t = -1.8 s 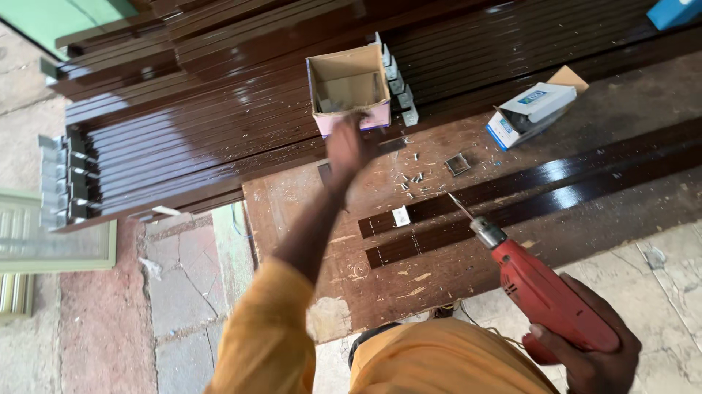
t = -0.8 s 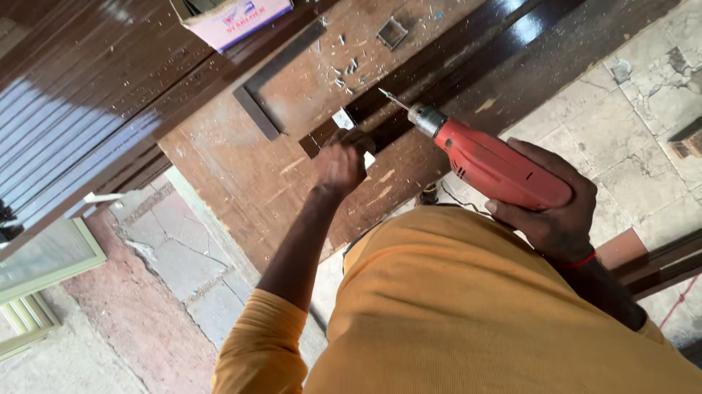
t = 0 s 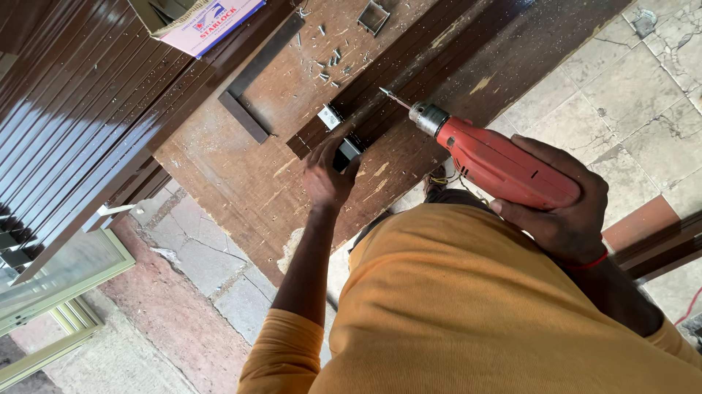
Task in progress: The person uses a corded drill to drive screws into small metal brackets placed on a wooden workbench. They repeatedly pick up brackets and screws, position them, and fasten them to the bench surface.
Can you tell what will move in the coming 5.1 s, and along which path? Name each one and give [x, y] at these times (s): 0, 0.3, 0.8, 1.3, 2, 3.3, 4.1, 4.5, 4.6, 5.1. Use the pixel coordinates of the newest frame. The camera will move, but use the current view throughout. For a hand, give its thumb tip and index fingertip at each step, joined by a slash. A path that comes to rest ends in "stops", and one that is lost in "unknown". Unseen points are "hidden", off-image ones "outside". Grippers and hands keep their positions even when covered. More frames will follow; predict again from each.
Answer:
red corded drill: [499, 162] [495, 159] [488, 156] [485, 156] [484, 153] [481, 134] [471, 132] [453, 141] [435, 146] [389, 139]
small metal angle bracket: [348, 151] [349, 148] [352, 147] [352, 148] [352, 147] [352, 147] [355, 147] [357, 145] [357, 145] [365, 140]
small silver screw: [384, 91] [378, 89] [368, 92] [368, 94] [363, 95] [354, 80] [344, 86] [336, 126] [335, 143] hidden
left hand: [360, 155]/[338, 136] [360, 154]/[343, 136] [363, 155]/[347, 138] [363, 155]/[347, 140] [366, 155]/[349, 138] [364, 157]/[348, 139] [368, 156]/[351, 142] [372, 153]/[356, 138] [373, 152]/[358, 136] [383, 143]/[371, 126]
right hand: [496, 205]/[518, 143] [494, 202]/[514, 140] [487, 198]/[505, 136] [486, 198]/[503, 137] [485, 197]/[500, 133] [486, 176]/[499, 113] [477, 174]/[487, 107] [472, 179]/[457, 112] [463, 181]/[435, 119] [422, 158]/[377, 120]

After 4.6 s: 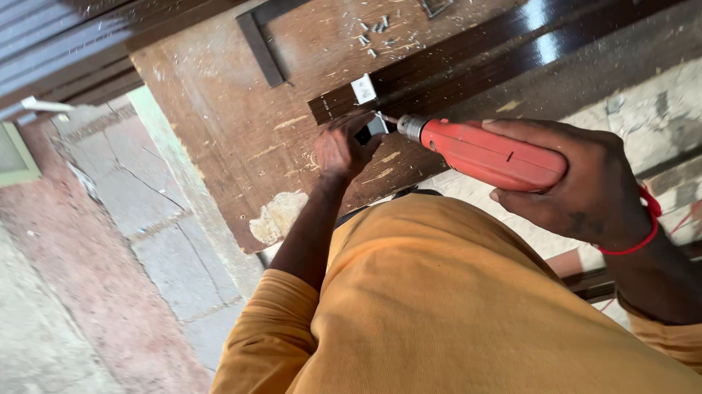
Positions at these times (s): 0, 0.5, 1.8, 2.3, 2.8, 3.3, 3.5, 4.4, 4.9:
red corded drill: [485, 152] [433, 130] [413, 117] [398, 120] [491, 171] [467, 166] [467, 166] [461, 166] [458, 168]
left hand: [382, 137]/[372, 116] [395, 131]/[387, 110] [398, 135]/[390, 115] [393, 135]/[384, 113] [362, 117]/[359, 111] [315, 124]/[314, 114] [323, 127]/[320, 115] [347, 37]/[344, 7] [292, 77]/[295, 81]
right hand: [498, 194]/[497, 124] [461, 159]/[430, 106] [458, 137]/[396, 103] [435, 139]/[386, 107] [498, 205]/[501, 148] [475, 196]/[472, 147] [478, 193]/[471, 146] [470, 195]/[468, 146] [468, 197]/[462, 151]

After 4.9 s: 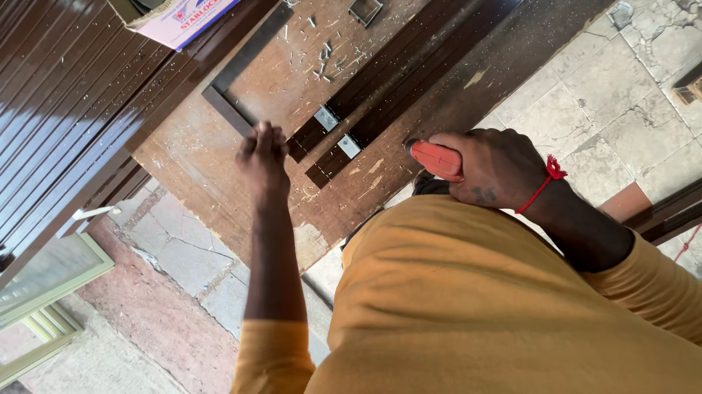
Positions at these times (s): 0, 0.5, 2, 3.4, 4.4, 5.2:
red corded drill: [437, 159] [450, 166] [409, 166] [381, 168] [432, 147] [435, 151]
small metal angle bracket: [349, 146] [349, 146] [366, 134] [373, 141] [350, 145] [350, 145]
left hand: [266, 125]/[269, 127] [296, 163]/[309, 166] [376, 143]/[358, 120] [381, 152]/[365, 132] [327, 67]/[306, 72] [280, 136]/[293, 134]
right hand: [455, 184]/[435, 142] [474, 203]/[452, 142] [434, 189]/[400, 143] [414, 188]/[359, 147] [454, 172]/[427, 129] [457, 173]/[433, 132]

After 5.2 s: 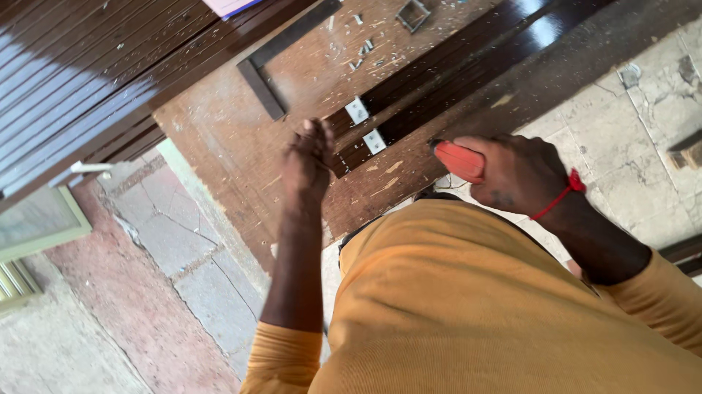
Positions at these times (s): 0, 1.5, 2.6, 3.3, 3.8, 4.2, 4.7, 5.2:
red corded drill: [458, 160] [451, 179] [425, 173] [420, 169] [409, 173] [424, 177] [411, 172] [398, 158]
small metal angle bracket: [374, 141] [387, 136] [395, 136] [397, 137] [404, 142] [409, 148] [398, 147] [394, 143]
left hand: [306, 121]/[319, 121] [391, 154]/[375, 121] [406, 146]/[385, 126] [404, 152]/[384, 125] [388, 154]/[390, 132] [392, 157]/[395, 139] [387, 157]/[388, 138] [389, 157]/[383, 136]
right hand: [477, 184]/[459, 142] [467, 209]/[451, 151] [447, 203]/[420, 152] [445, 192]/[410, 147] [433, 198]/[393, 148] [470, 211]/[406, 160] [443, 197]/[395, 150] [428, 180]/[392, 138]

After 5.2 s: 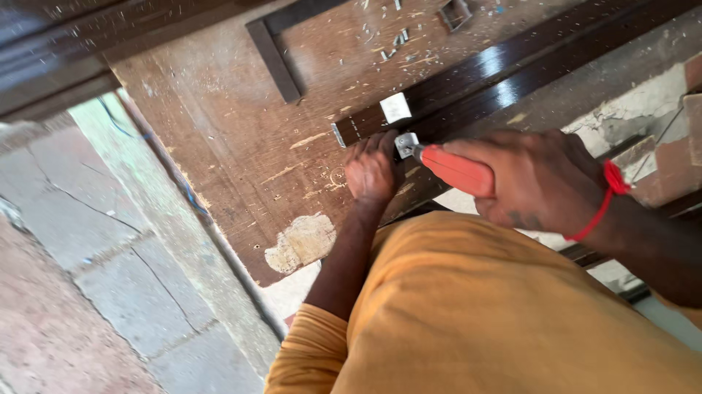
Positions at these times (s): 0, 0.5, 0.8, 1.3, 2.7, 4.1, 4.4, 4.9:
red corded drill: [454, 170] [515, 179] [503, 176] [483, 170] [482, 174] [489, 173] [481, 173] [494, 177]
small metal angle bracket: [407, 144] [443, 118] stops
small metal angle bracket: hidden hidden hidden hidden hidden outside [319, 15] [362, 82]
small metal angle bracket: hidden hidden hidden hidden hidden outside [457, 32] [457, 32]
left hand: [395, 158]/[392, 135] [353, 159]/[312, 139] [359, 134]/[319, 128] [383, 114]/[344, 96] outside outside [330, 27]/[317, 6] [369, 94]/[369, 81]
right hand: [486, 197]/[453, 148] [518, 211]/[517, 159] [513, 204]/[506, 158] [493, 192]/[476, 156] [493, 200]/[477, 163] [487, 202]/[489, 173] [488, 201]/[478, 169] [503, 207]/[497, 177]

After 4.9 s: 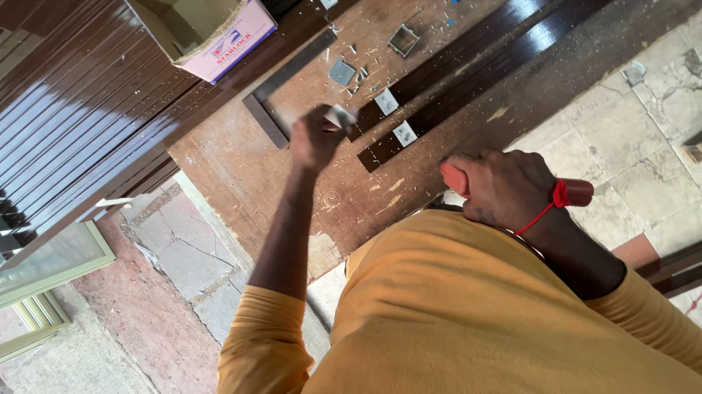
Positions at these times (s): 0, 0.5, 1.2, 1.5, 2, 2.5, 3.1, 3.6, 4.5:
small metal angle bracket: [340, 117] [385, 148] [387, 147] [385, 149] stops
left hand: [349, 125]/[346, 115] [360, 149]/[370, 125] [396, 159]/[376, 140] [388, 161]/[374, 138] [389, 163]/[371, 141] [389, 162]/[372, 141] [389, 163]/[371, 142] [389, 162]/[372, 142] [388, 163]/[365, 136]
right hand: [472, 205]/[459, 177] [468, 206]/[462, 183] [468, 204]/[450, 166] stops

